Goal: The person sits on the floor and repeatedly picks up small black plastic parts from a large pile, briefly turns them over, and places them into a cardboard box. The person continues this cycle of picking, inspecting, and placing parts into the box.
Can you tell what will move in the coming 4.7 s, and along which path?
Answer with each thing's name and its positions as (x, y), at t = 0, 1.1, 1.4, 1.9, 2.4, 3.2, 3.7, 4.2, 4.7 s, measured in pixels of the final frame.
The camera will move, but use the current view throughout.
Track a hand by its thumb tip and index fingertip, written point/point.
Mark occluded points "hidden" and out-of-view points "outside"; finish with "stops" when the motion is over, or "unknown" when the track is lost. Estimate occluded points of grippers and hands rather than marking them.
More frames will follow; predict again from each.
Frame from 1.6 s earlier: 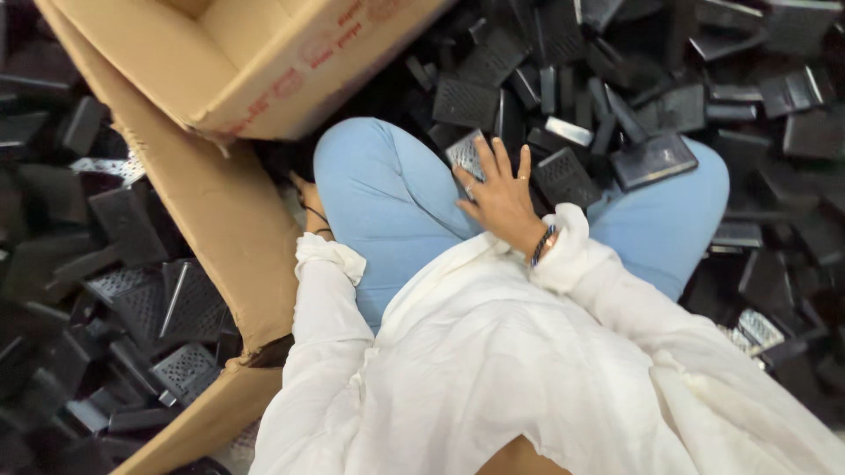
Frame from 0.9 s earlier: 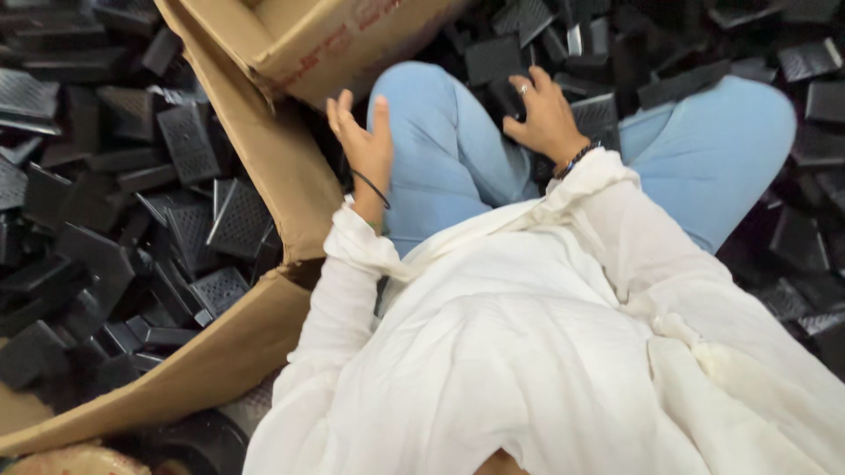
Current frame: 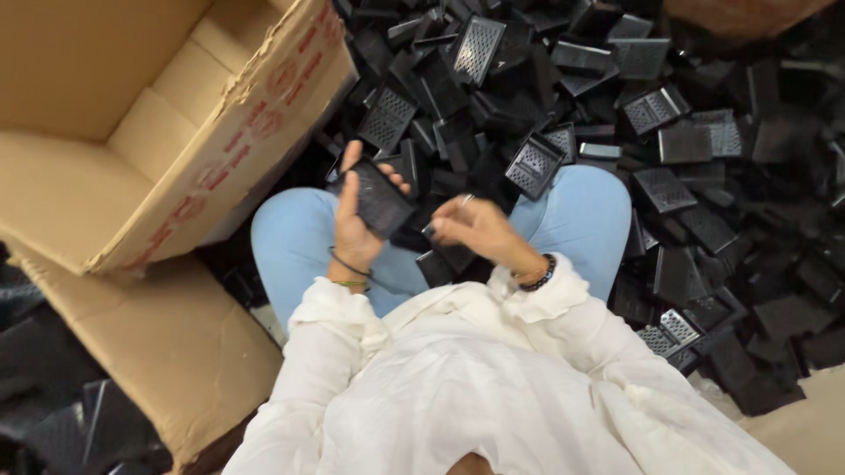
black perforated plastic part: (379, 199) (407, 211) (383, 190) (397, 192) (384, 196) (388, 155) (388, 178) (404, 168) (405, 162)
black perforated plastic part: hidden hidden hidden hidden hidden hidden (491, 34) (405, 132) hidden
left hand: (352, 177)/(357, 143) (409, 156)/(417, 135) (334, 156)/(383, 133) (375, 170)/(387, 143) (380, 176)/(363, 157) (382, 124)/(366, 94) (376, 127)/(376, 121) (365, 130)/(393, 122) (364, 130)/(390, 112)
right hand: (450, 205)/(439, 210) (424, 191)/(430, 163) (412, 200)/(417, 162) (399, 215)/(404, 175) (410, 204)/(402, 183) (422, 138)/(426, 132) (479, 52)/(492, 50) (396, 165)/(410, 122) (389, 184)/(398, 143)

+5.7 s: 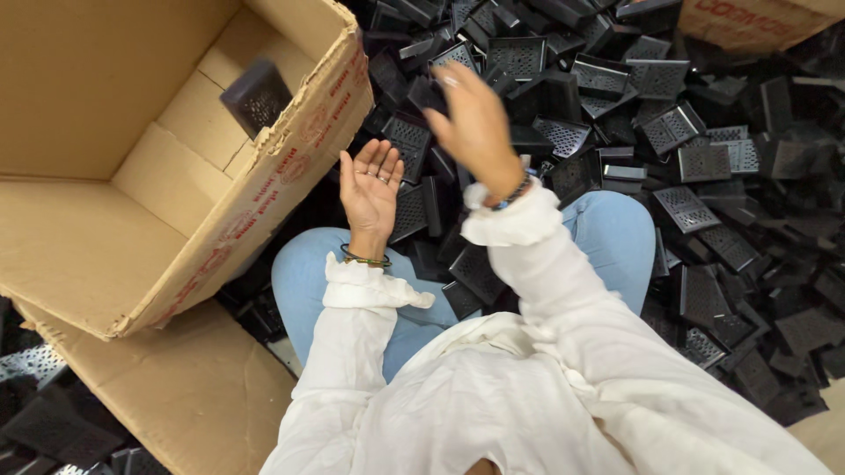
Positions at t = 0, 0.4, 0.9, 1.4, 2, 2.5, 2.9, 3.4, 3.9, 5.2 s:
black perforated plastic part: (526, 139) (494, 117) (384, 180) (393, 192) (400, 198) (403, 202) (398, 203) (396, 204) (404, 209) (433, 202)
bunch of black plastic parts: hidden hidden hidden hidden (426, 72) (467, 80) (464, 216) (470, 194) hidden hidden
left hand: (342, 155)/(378, 143) (400, 161)/(411, 144) (372, 156)/(369, 134) (373, 161)/(375, 153) (384, 170)/(387, 163) (387, 175)/(389, 167) (383, 174)/(386, 167) (383, 174)/(386, 167) (391, 181)/(393, 173) (412, 189)/(423, 185)
right hand: (434, 119)/(440, 74) (525, 129)/(527, 112) (460, 110)/(468, 92) (452, 146)/(455, 136) (437, 74)/(417, 46) (507, 140)/(497, 103) (506, 256)/(492, 219) (509, 8)/outside (458, 74)/(458, 61) (438, 226)/(450, 180)

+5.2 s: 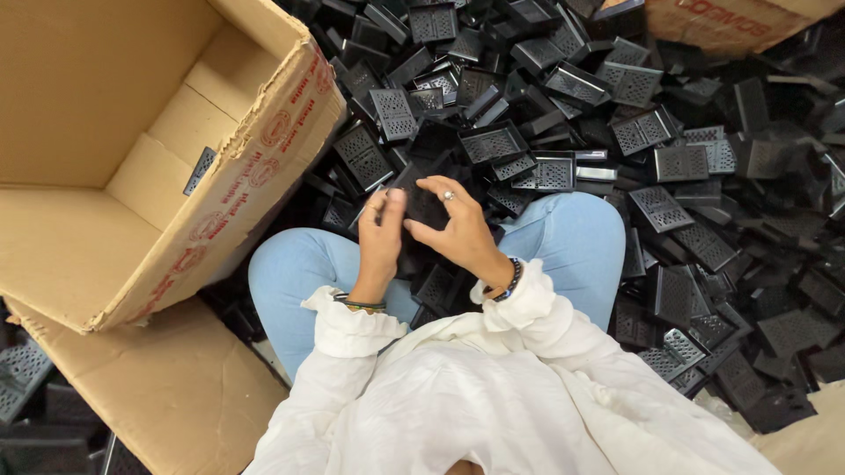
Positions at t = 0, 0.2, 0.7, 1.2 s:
black perforated plastic part: (407, 205) (396, 219) (393, 234) (387, 210)
black perforated plastic part: (428, 195) (412, 218) hidden hidden
left hand: (388, 192)/(400, 188) (346, 190)/(384, 173) (389, 208)/(380, 181) (401, 234)/(385, 228)
right hand: (409, 227)/(420, 182) (404, 241)/(410, 202) (407, 243)/(406, 209) (424, 229)/(421, 206)

